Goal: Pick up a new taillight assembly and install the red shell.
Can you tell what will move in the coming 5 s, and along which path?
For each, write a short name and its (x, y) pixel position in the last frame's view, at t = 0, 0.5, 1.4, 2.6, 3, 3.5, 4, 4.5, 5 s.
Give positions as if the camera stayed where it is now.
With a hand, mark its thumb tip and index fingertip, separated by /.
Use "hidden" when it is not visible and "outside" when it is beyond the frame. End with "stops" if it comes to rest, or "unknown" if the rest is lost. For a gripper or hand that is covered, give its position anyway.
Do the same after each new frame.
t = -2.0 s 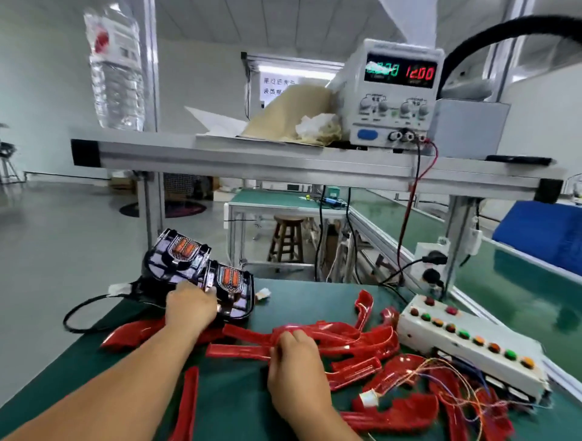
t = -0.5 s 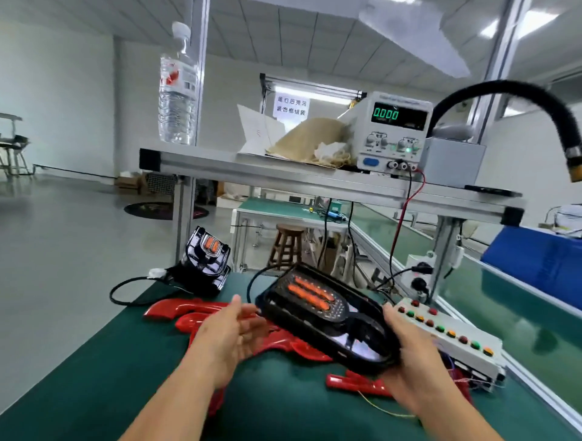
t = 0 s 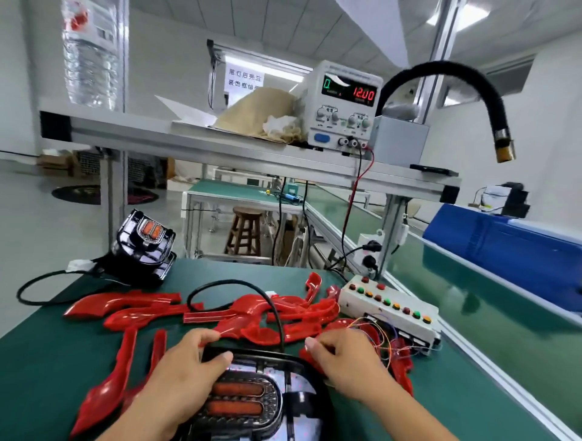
black taillight assembly with cable: (259, 398) (249, 377) (255, 383) (255, 383) (255, 383) (247, 381) (249, 376) (252, 369) (253, 366)
curved red plastic shell: hidden hidden (271, 335) (260, 344) (258, 338) (255, 343) (253, 337) (250, 336) (251, 331)
left hand: (230, 351)/(223, 336) (214, 321)/(215, 329) (239, 314)/(246, 309) (239, 341)/(238, 332) (236, 327)/(238, 325) (235, 337)/(238, 331) (236, 335)/(244, 316) (232, 352)/(229, 319) (227, 326)/(225, 315)
right hand: (306, 337)/(330, 364) (317, 309)/(310, 305) (296, 328)/(290, 321) (283, 365)/(283, 335) (282, 350)/(279, 329) (280, 354)/(281, 328) (282, 346)/(280, 319) (282, 341)/(275, 331) (284, 336)/(276, 321)

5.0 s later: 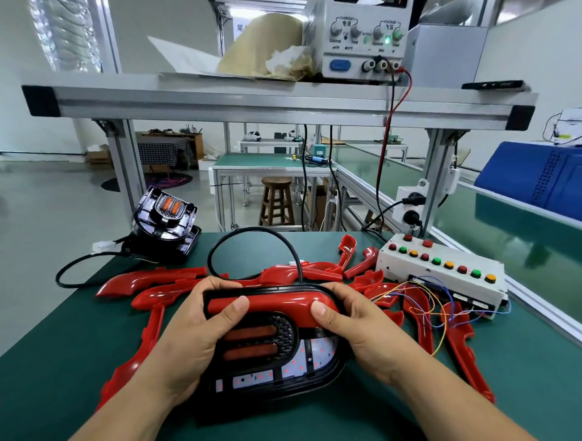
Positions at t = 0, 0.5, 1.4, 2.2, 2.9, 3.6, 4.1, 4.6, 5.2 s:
black taillight assembly with cable: (273, 346) (276, 344) (266, 332) (269, 334) (258, 327) stops
curved red plastic shell: (273, 304) (275, 303) (272, 292) (278, 298) (268, 292) (265, 295) stops
curved red plastic shell: (465, 347) (465, 347) (465, 347) (465, 347) (465, 347) (465, 347) (465, 347) (465, 347) (527, 378)
curved red plastic shell: hidden hidden (376, 331) (380, 318) (343, 310) (314, 342) stops
curved red plastic shell: (421, 316) (421, 316) (421, 316) (421, 316) (421, 316) (423, 312) (418, 307) (406, 323) (395, 349)
left hand: (243, 301)/(241, 289) (248, 298)/(244, 286) (242, 284)/(235, 275) (243, 293)/(241, 280) (233, 285)/(231, 277) (231, 291)/(212, 270) (232, 291)/(213, 268) (231, 292)/(214, 272) (232, 291)/(216, 280)
right hand: (311, 308)/(303, 291) (311, 304)/(303, 291) (406, 300)/(414, 309) (400, 290)/(386, 291) (337, 310)/(331, 300) (400, 345)/(422, 345) (466, 272)/(458, 298) (431, 308)/(451, 352) (538, 370)/(505, 354)

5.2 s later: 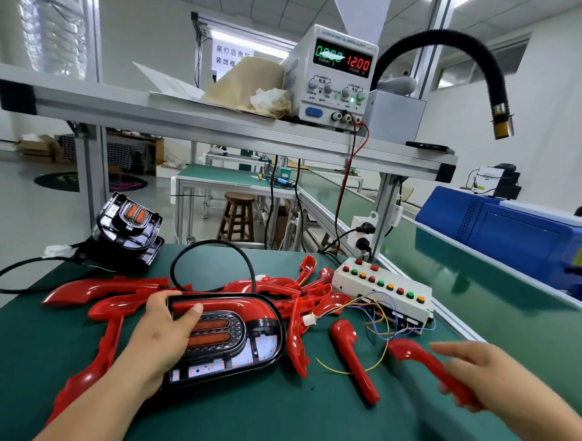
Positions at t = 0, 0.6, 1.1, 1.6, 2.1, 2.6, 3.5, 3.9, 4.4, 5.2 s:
black taillight assembly with cable: (223, 339) (232, 336) (222, 309) (223, 312) (232, 310) (224, 312) (249, 293) (248, 288) (246, 289) (257, 288)
curved red plastic shell: (229, 306) (233, 301) (220, 276) (223, 277) (232, 278) (229, 281) (255, 264) (257, 260) (256, 261) (266, 261)
curved red plastic shell: (432, 366) (296, 345) (234, 325) (251, 312) (250, 324) (235, 330) (256, 315) (253, 313) (247, 315) (258, 313)
left hand: (199, 302)/(184, 291) (207, 297)/(211, 301) (206, 290)/(194, 282) (202, 291)/(208, 283) (204, 285)/(209, 278) (190, 280)/(193, 274) (219, 284)/(217, 266) (211, 308)/(217, 268) (224, 311)/(211, 264) (219, 302)/(221, 265)
right hand: (448, 371)/(426, 359) (301, 371)/(312, 329) (223, 330)/(215, 356) (287, 265)/(293, 265) (274, 299)/(292, 263) (252, 334)/(269, 299) (280, 309)/(277, 284) (277, 308)/(274, 284) (280, 307)/(273, 286) (282, 305)/(278, 283)

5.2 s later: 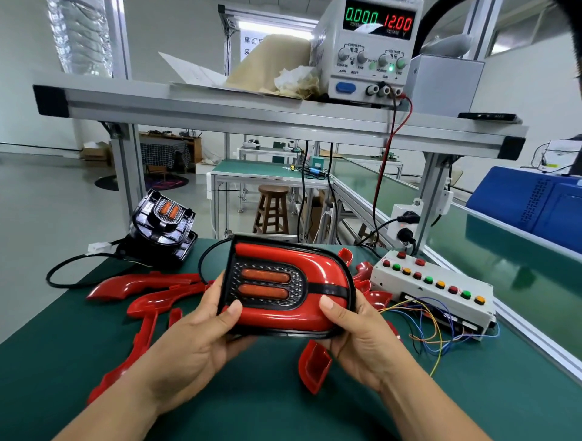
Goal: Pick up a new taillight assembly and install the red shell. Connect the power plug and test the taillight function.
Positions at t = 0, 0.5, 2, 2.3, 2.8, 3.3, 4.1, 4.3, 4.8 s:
black taillight assembly with cable: (286, 287) (288, 283) (307, 278) (280, 267) (273, 322) (292, 343) stops
curved red plastic shell: (296, 257) (298, 254) (302, 246) (282, 237) (279, 293) (293, 320) stops
curved red plastic shell: (286, 317) (282, 314) (327, 298) (291, 285) (281, 344) (317, 364) stops
white test plug with colored wires: hidden hidden (349, 317) (349, 317) (348, 317) (351, 319) (343, 289) (344, 282) (370, 259)
left hand: (245, 303)/(247, 263) (237, 303)/(251, 266) (284, 318)/(287, 289) (227, 299)/(244, 281) (217, 342)/(236, 305) (234, 307)/(231, 270) (276, 267)/(279, 265) (290, 214)/(290, 211) (337, 234)/(332, 254)
right hand: (314, 307)/(309, 281) (307, 314)/(312, 278) (283, 312)/(281, 293) (291, 309)/(279, 318) (346, 329)/(348, 341) (365, 309)/(356, 313) (357, 285)/(352, 284) (356, 279)/(354, 282) (378, 265)/(373, 263)

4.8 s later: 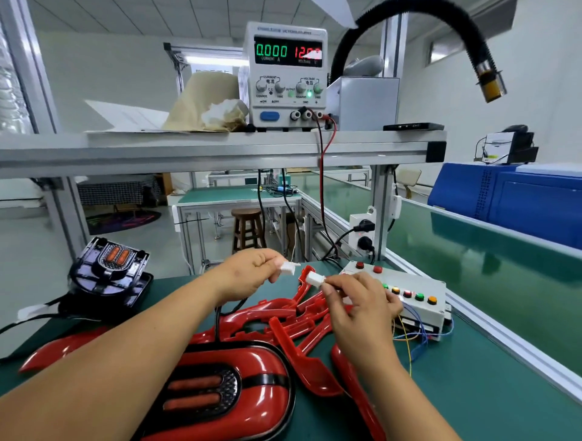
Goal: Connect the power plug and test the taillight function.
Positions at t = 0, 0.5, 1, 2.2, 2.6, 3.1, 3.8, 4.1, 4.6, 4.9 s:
black taillight assembly with cable: (220, 393) (220, 393) (220, 393) (175, 375) (177, 375) (177, 377) (180, 377) stops
curved red plastic shell: (236, 359) (236, 359) (236, 359) (206, 335) stops
curved red plastic shell: (241, 418) (241, 418) (241, 418) (190, 401) (191, 402) (195, 402) (195, 402) (196, 401) stops
white test plug with colored wires: (316, 279) (303, 296) (300, 302) (307, 334) stops
left hand: (281, 259)/(278, 280) (293, 281)/(287, 301) (298, 289)/(289, 303) (158, 324)/(171, 320) (159, 323)/(171, 317) (161, 323)/(176, 323) (162, 323)/(175, 322) (163, 323)/(176, 322) (162, 325)/(178, 325) (162, 323)/(175, 322)
right hand: (323, 284)/(318, 283) (309, 297)/(308, 298) (306, 300)/(309, 313) (315, 287)/(335, 279) (313, 289)/(335, 280) (300, 296)/(320, 272) (304, 303)/(319, 279) (302, 306)/(318, 281) stops

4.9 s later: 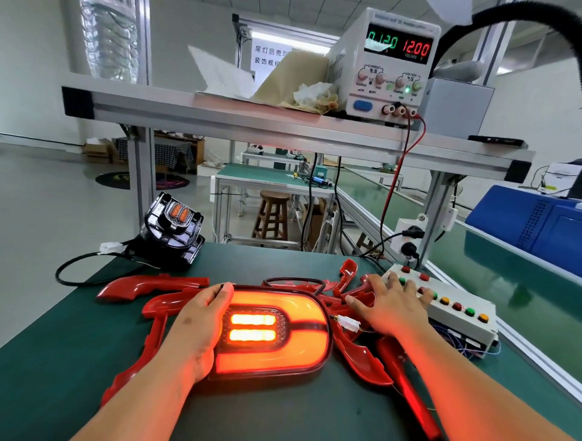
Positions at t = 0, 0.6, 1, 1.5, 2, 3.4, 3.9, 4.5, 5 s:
white test plug with colored wires: (352, 325) (352, 325) (352, 325) (352, 325) (352, 325) (352, 325) (352, 325) (344, 319) (341, 311)
right hand: (346, 295)/(368, 276) (349, 288)/(370, 276) (412, 296)/(435, 294) (422, 316)/(458, 312) (421, 315)/(455, 319) (362, 294)/(393, 272) (356, 297)/(379, 278) (335, 316)/(344, 319) (337, 308)/(343, 316)

